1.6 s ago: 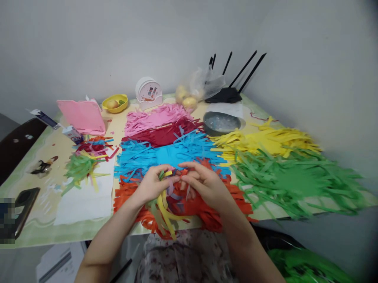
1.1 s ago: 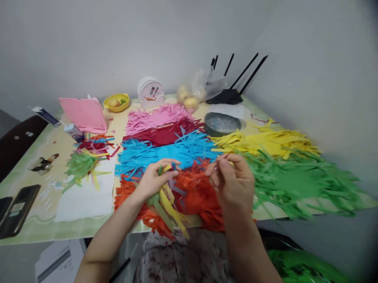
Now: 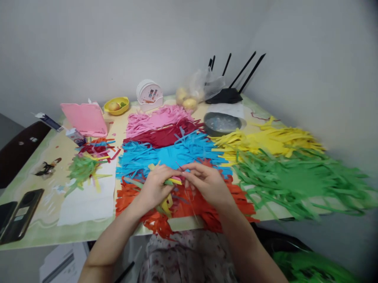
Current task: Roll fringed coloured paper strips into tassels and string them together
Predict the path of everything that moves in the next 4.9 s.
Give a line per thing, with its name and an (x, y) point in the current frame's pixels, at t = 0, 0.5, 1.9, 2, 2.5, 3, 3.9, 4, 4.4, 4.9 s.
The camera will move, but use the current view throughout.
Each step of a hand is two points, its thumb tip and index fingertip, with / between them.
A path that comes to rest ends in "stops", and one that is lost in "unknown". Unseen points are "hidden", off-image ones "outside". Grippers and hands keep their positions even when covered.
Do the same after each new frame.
bunch of multicoloured paper tassels: (167, 195) (166, 193) (152, 184) (140, 175) (164, 184) (169, 186) (169, 186) (168, 183) (164, 189) (168, 188)
red needle with white string: (182, 173) (228, 155) (183, 155) (184, 154) (188, 158) (182, 164) (238, 150) (234, 152) (179, 169) (192, 155)
left hand: (171, 182)/(185, 176) (172, 168)/(168, 161) (151, 162)/(150, 161) (142, 155)/(143, 154) (169, 163)/(168, 155) (171, 165)/(173, 159) (172, 172)/(174, 162) (168, 166)/(165, 161) (167, 164)/(166, 165) (164, 170)/(168, 169)
right hand: (180, 173)/(179, 170) (221, 158)/(222, 156) (183, 157)/(183, 159) (183, 157)/(183, 159) (186, 162)/(184, 158) (183, 168)/(180, 171) (229, 152)/(233, 154) (226, 153)/(229, 154) (182, 172)/(178, 172) (191, 159)/(191, 161)

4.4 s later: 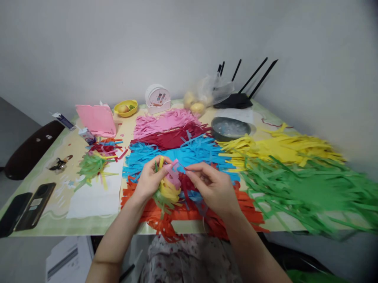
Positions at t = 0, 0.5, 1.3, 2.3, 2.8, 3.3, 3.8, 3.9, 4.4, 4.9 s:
bunch of multicoloured paper tassels: (170, 189) (173, 187) (173, 187) (176, 189) (178, 195) (176, 194) (172, 207) (170, 208) (175, 192) (176, 196)
red needle with white string: (185, 170) (199, 157) (187, 169) (186, 173) (187, 176) (234, 163) (172, 168) (172, 170) (181, 162) (181, 171)
left hand: (173, 164)/(172, 165) (170, 170)/(174, 170) (174, 169)/(178, 165) (176, 175)/(184, 172) (180, 183)/(191, 183) (166, 168)/(170, 159) (177, 180)/(174, 189) (177, 182)/(179, 193) (175, 175)/(175, 170) (173, 172)/(171, 166)
right hand: (188, 173)/(184, 172) (197, 160)/(197, 162) (187, 173)/(184, 175) (186, 176)/(180, 161) (186, 177)/(185, 176) (233, 165)/(236, 165) (173, 173)/(168, 169) (172, 172)/(170, 172) (180, 165)/(181, 169) (183, 175)/(179, 177)

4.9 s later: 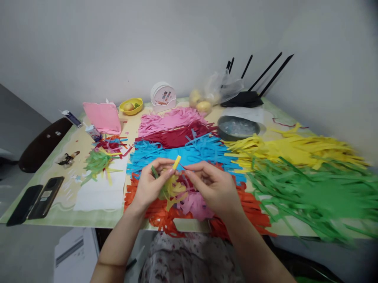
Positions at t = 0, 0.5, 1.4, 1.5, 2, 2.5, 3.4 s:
red needle with white string: (184, 168) (185, 173) (189, 171) (178, 169) (176, 168) (183, 171) (188, 172)
left hand: (176, 170)/(175, 164) (184, 179)/(188, 179) (181, 180)/(187, 174) (182, 182)/(187, 178) (186, 181)/(186, 178) (169, 169)/(170, 163) (177, 177)/(181, 175)
right hand: (186, 173)/(182, 174) (184, 173)/(183, 175) (186, 175)/(182, 170) (180, 175)/(175, 172) (180, 173)/(176, 174) (185, 175)/(183, 176) (184, 175)/(181, 165)

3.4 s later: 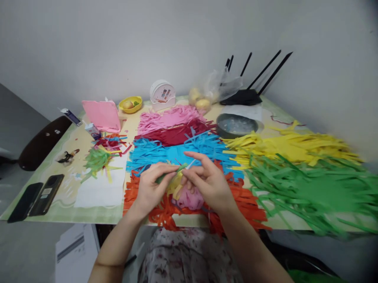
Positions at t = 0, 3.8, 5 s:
bunch of multicoloured paper tassels: (181, 188) (163, 189) hidden
bunch of multicoloured paper tassels: (103, 153) (113, 144) (167, 186)
red needle with white string: (187, 167) (190, 178) (183, 156)
left hand: (175, 173)/(179, 171) (123, 134)/(122, 133) (175, 160)/(176, 157)
right hand: (182, 170)/(180, 161) (194, 180)/(194, 182) (182, 157)/(180, 153)

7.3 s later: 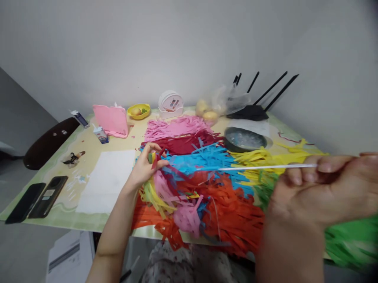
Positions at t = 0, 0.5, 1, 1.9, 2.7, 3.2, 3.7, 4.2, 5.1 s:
bunch of multicoloured paper tassels: (163, 187) (163, 184) (167, 194) (162, 184) (171, 192) (174, 197) (174, 197) (176, 192) (179, 189)
red needle with white string: (331, 164) (208, 165) (193, 159) (248, 144) (196, 167) (190, 170) (189, 167) (195, 161) (189, 172)
left hand: (170, 160)/(160, 152) (163, 153)/(161, 153) (179, 167)/(184, 163) (166, 156)/(169, 154) (181, 164)/(183, 158) (189, 174)/(192, 172) (187, 179)/(183, 148) (188, 174)/(186, 169) (180, 169)/(187, 167)
right hand: (336, 146)/(318, 150) (207, 167)/(207, 166) (191, 162)/(192, 164) (245, 146)/(245, 148) (196, 168)/(196, 168) (191, 170)/(189, 165) (195, 171)/(190, 168) (195, 165)/(193, 164) (189, 177)/(188, 179)

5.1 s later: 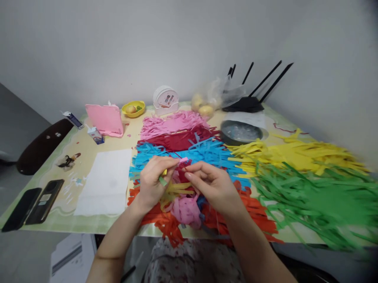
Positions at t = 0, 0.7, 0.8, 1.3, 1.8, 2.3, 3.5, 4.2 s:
bunch of multicoloured paper tassels: (175, 188) (176, 187) (176, 191) (177, 187) (172, 190) (176, 197) (179, 207) (177, 206)
red needle with white string: (185, 170) (211, 158) (185, 165) (190, 158) (187, 167) (188, 170) (189, 178) (276, 148)
left hand: (176, 168)/(182, 165) (183, 170)/(191, 165) (183, 171)/(190, 171) (181, 170)/(181, 165) (178, 165)/(177, 161) (188, 177)/(187, 177) (176, 177)/(174, 175) (175, 179)/(178, 178)
right hand: (184, 175)/(184, 176) (207, 159)/(206, 158) (189, 168)/(183, 164) (189, 161)/(190, 163) (188, 172)/(188, 174) (190, 168)/(191, 171) (189, 183)/(188, 185) (276, 139)/(276, 141)

